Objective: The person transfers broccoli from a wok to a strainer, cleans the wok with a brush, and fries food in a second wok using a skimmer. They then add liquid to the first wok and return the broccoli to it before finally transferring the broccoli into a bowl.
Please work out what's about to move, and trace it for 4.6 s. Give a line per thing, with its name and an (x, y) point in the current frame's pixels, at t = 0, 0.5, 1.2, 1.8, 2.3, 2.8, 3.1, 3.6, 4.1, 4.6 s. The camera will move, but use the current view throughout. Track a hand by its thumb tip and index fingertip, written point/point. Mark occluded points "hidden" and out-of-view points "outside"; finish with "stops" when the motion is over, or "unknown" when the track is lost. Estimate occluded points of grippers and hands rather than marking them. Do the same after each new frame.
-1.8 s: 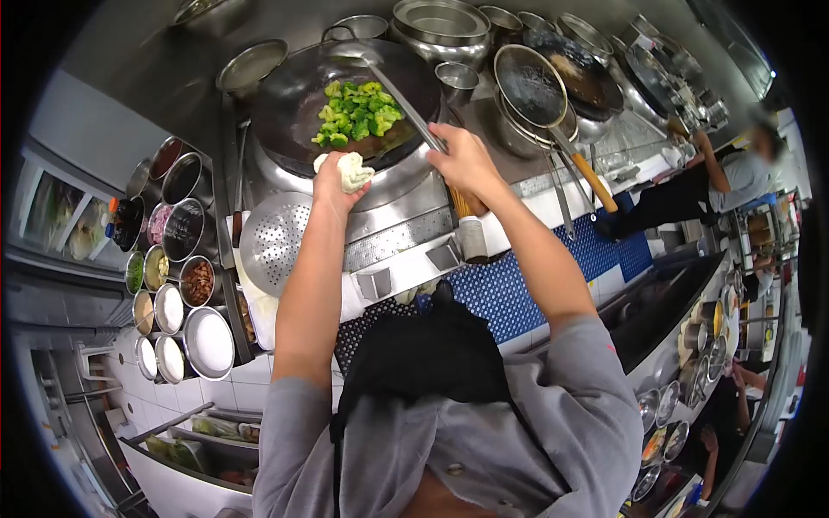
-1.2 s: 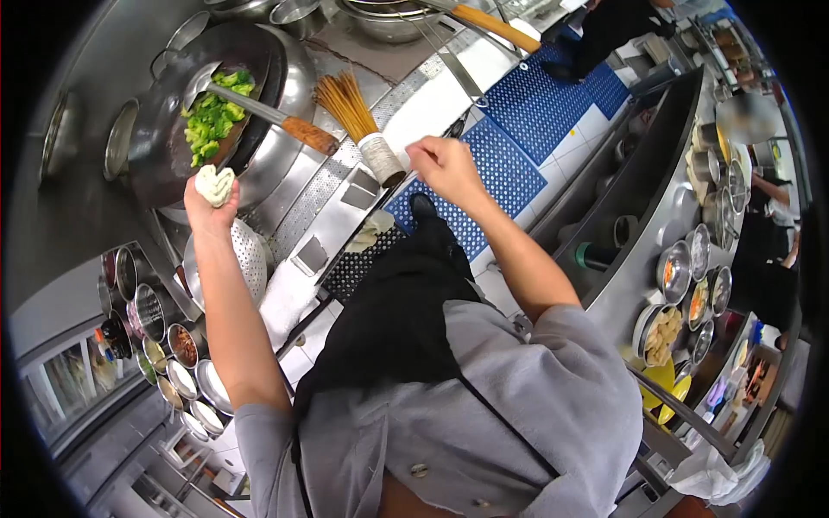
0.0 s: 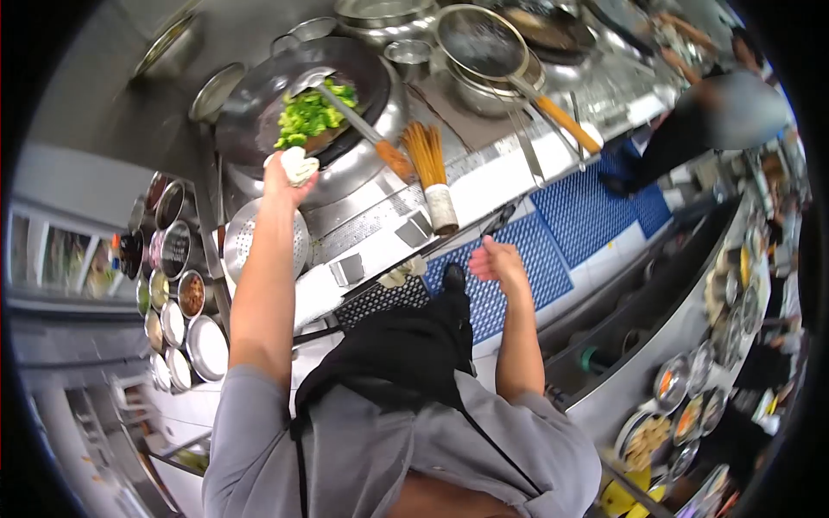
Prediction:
black wok with loop handles: (301, 106) (281, 104) (281, 105) (292, 102) (284, 105) (290, 103) (292, 101) (287, 106) (285, 110) (284, 119)
steel ladle with wooden handle: (352, 118) (338, 102) (351, 103) (338, 121) (371, 126) (359, 90) (352, 105) (390, 115) (348, 130) (367, 89)
white folded cloth: (297, 166) (299, 169) (323, 181) (316, 170) (312, 155) (313, 156) (311, 155) (312, 152) (307, 163) (330, 208)
broccoli florets: (312, 114) (308, 113) (290, 79) (307, 96) (309, 108) (295, 106) (297, 121) (293, 114) (290, 90) (275, 66)
left hand: (285, 150)/(296, 149) (285, 151)/(297, 153) (313, 165)/(314, 164) (302, 157)/(308, 154) (294, 146)/(308, 142) (299, 143)/(307, 142) (298, 143)/(306, 142) (298, 139)/(305, 137) (294, 152)/(297, 151) (320, 187)/(322, 183)
right hand: (485, 238)/(476, 255) (369, 137)/(360, 107) (396, 129)/(380, 101) (381, 143)/(360, 118) (427, 140)/(395, 118) (417, 122)/(395, 84) (386, 125)/(373, 99) (446, 127)/(415, 101) (393, 155)/(369, 122) (417, 109)/(390, 79)

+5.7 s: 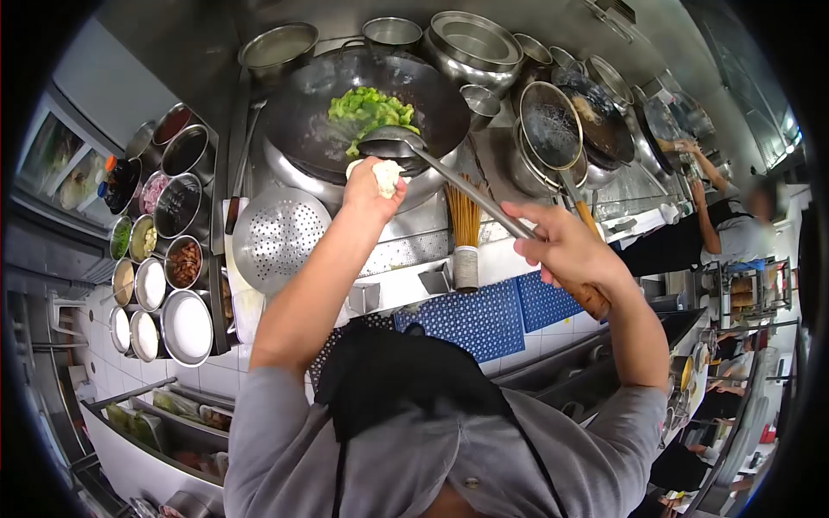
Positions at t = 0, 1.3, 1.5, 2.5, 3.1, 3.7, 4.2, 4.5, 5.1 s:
black wok with loop handles: (367, 110) (403, 110) (407, 127) (402, 132) (434, 138) (669, 318) (662, 388) (656, 375) (671, 350)
steel ladle with wooden handle: (473, 194) (476, 195) (449, 200) (447, 224) (446, 253) (629, 394) (667, 460) (649, 457) (664, 449)
white folded cloth: (383, 176) (373, 236) (360, 223) (368, 247) (345, 241) (582, 324) (625, 374) (621, 360) (640, 336)
broccoli florets: (370, 113) (403, 99) (399, 142) (390, 150) (425, 160) (657, 292) (693, 427) (666, 434) (659, 428)
left hand: (381, 158)/(384, 158) (383, 231)/(374, 218) (369, 209)/(368, 209) (376, 232)/(380, 227) (352, 224)/(357, 217) (599, 320)/(598, 311) (632, 372)/(630, 376) (628, 360)/(625, 362) (644, 332)/(644, 333)
right hand: (523, 245)/(510, 207) (497, 222)/(490, 210) (484, 216)/(471, 213) (452, 305)/(452, 310) (469, 277)/(455, 270) (647, 435)/(647, 419) (668, 466)/(667, 464) (647, 456)/(644, 456) (664, 447)/(662, 447)

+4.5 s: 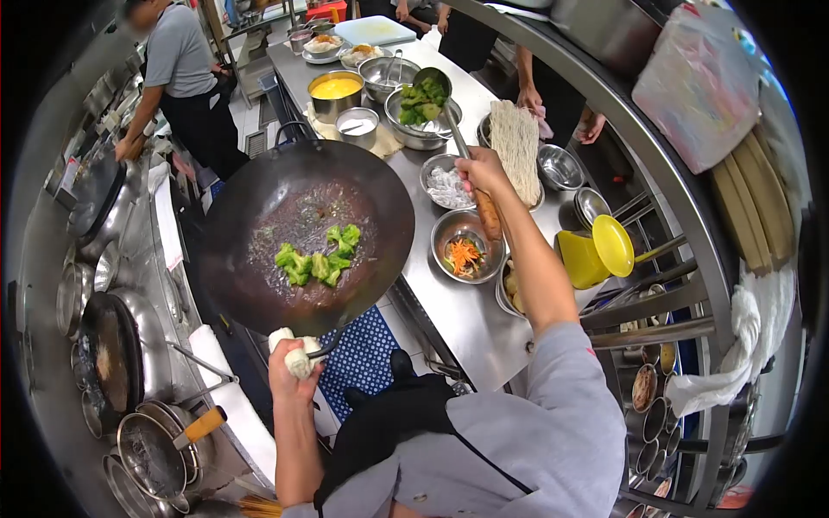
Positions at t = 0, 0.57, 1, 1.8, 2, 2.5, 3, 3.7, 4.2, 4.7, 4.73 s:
black wok with loop handles: (307, 237) (268, 224) (263, 266) (260, 283) (270, 255) (283, 249) (275, 257) (271, 278) (270, 272) (263, 285) (264, 283)
steel ladle with wooden handle: (460, 142) (442, 138) (359, 277) (313, 306) (349, 257) (450, 144) (407, 202) (326, 327) (337, 285) (316, 307) (324, 297)
white folded cloth: (297, 356) (257, 325) (273, 358) (269, 381) (266, 367) (270, 364) (272, 360) (275, 374) (286, 380) (268, 390) (264, 391)
left hand: (294, 338)/(299, 337) (250, 317)/(251, 321) (268, 341)/(270, 342) (263, 364)/(264, 366) (261, 351)/(264, 354) (266, 346)/(270, 347) (267, 340)/(270, 344) (269, 356)/(272, 357) (284, 363)/(283, 361) (261, 372)/(263, 379) (257, 374)/(259, 378)
right hand: (456, 162)/(457, 166) (436, 156)/(436, 156) (381, 318)/(369, 287) (327, 317)/(310, 315) (376, 277)/(355, 270) (452, 167)/(457, 142) (422, 241)/(422, 216) (358, 349)/(334, 339) (342, 322)/(338, 294) (364, 336)/(336, 321) (374, 328)/(346, 313)

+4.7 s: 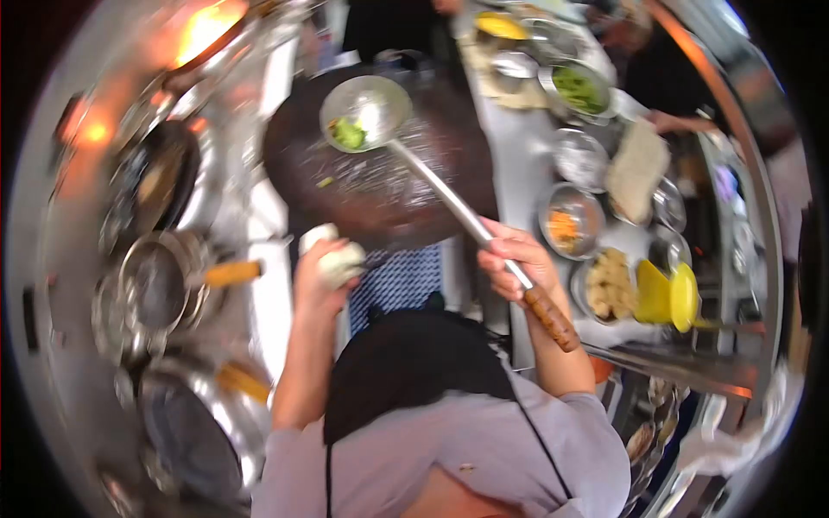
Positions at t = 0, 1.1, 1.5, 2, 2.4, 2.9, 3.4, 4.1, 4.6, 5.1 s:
black wok with loop handles: (378, 158) (143, 332) (177, 422) (183, 423) stops
steel ladle with wooden handle: (447, 194) (600, 158) (232, 403) (174, 420) (106, 336) (121, 388) (110, 374) (105, 376) (187, 445) (144, 402)
white folded cloth: (334, 259) (247, 464) (236, 502) (232, 463) (231, 453) (280, 483) (325, 505) (370, 439) (353, 407) (349, 348)
left hand: (337, 238)/(336, 243) (193, 429)/(208, 419) (219, 495)/(223, 486) (217, 466)/(220, 464) (214, 455)/(216, 453) (257, 493)/(261, 485) (306, 516)/(308, 502) (371, 443)/(369, 442) (352, 414)/(349, 414) (354, 360)/(349, 351)
right hand: (501, 241)/(473, 215) (595, 181)/(588, 171) (279, 451)/(266, 428) (223, 429)/(220, 422) (118, 339)/(120, 336) (122, 389)/(124, 391) (119, 372)/(120, 365) (99, 367)/(102, 371) (200, 446)/(205, 444) (170, 396)/(153, 384)

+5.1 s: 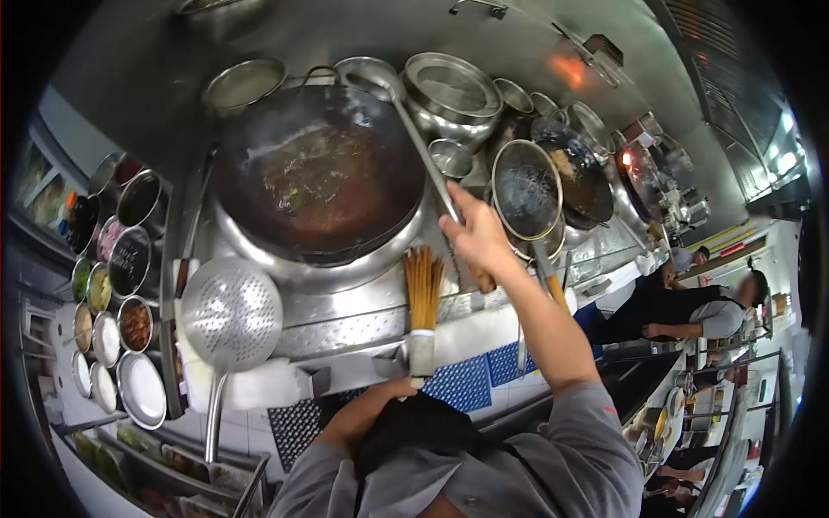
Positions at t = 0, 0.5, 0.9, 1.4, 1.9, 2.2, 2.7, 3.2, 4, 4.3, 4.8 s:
steel ladle with wooden handle: (425, 155) (479, 106) (490, 141) (435, 190) (469, 104) (491, 106) (432, 224) (485, 111) (424, 216) (378, 244) (375, 262)
white folded cloth: (416, 383) (370, 404) (331, 419) (294, 430) (353, 366) (353, 360) (356, 375) stops
left hand: (420, 399)/(419, 387) (416, 394)/(411, 387) (338, 431)/(326, 425) (298, 450)/(293, 420) (361, 385)/(340, 346) (372, 370)/(352, 327) (352, 277)/(347, 252) (367, 384)/(353, 340) (368, 394)/(359, 358) (392, 421)/(398, 410) (415, 418)/(414, 411)
right hand: (448, 219)/(454, 187) (490, 114)/(494, 119) (521, 142)/(489, 142) (455, 247)/(454, 213) (474, 109)/(476, 112) (506, 101)/(508, 109) (453, 262)/(445, 255) (484, 130)/(487, 131) (447, 218)/(451, 228) (385, 303)/(395, 273) (483, 378)/(483, 386)

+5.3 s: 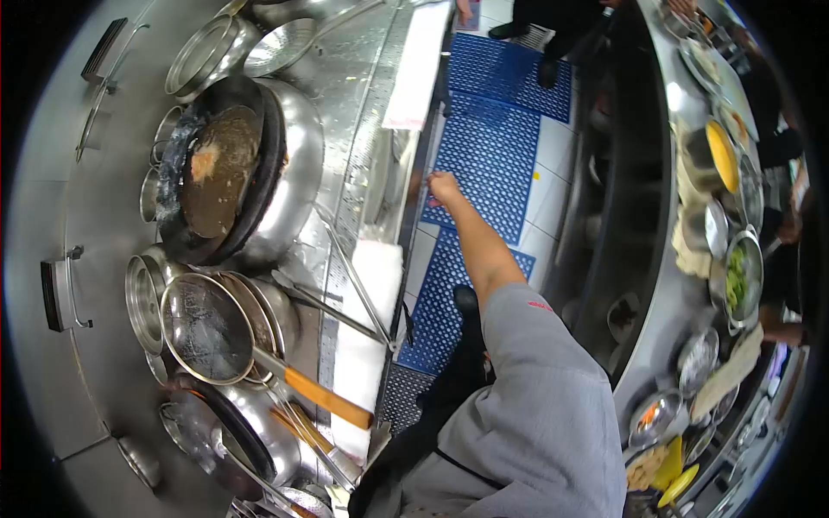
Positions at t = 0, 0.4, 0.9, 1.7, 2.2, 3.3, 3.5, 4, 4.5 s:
mesh skimmer with wooden handle: (207, 329) (207, 329) (207, 329) (195, 334) (113, 267) (182, 145) (193, 166) (173, 180) (169, 217)
golden fried food piece: (205, 161) (205, 161) (205, 161) (205, 161) (205, 161) (175, 212) (169, 247) (170, 303) (170, 303)
left hand: (377, 449)/(376, 444) (402, 445)/(399, 441) (413, 440)/(407, 435) (409, 432)/(407, 427) (425, 440)/(426, 436) (430, 428)/(431, 424) (429, 426)/(432, 424) (418, 432)/(418, 429) (425, 432)/(425, 429)
right hand: (428, 177)/(425, 178) (418, 142)/(409, 145) (424, 151)/(418, 159) (289, 430)/(291, 423) (150, 299)/(137, 283) (228, 201)/(226, 205) (225, 217)/(226, 212) (249, 228)/(239, 208) (272, 283)/(250, 250)

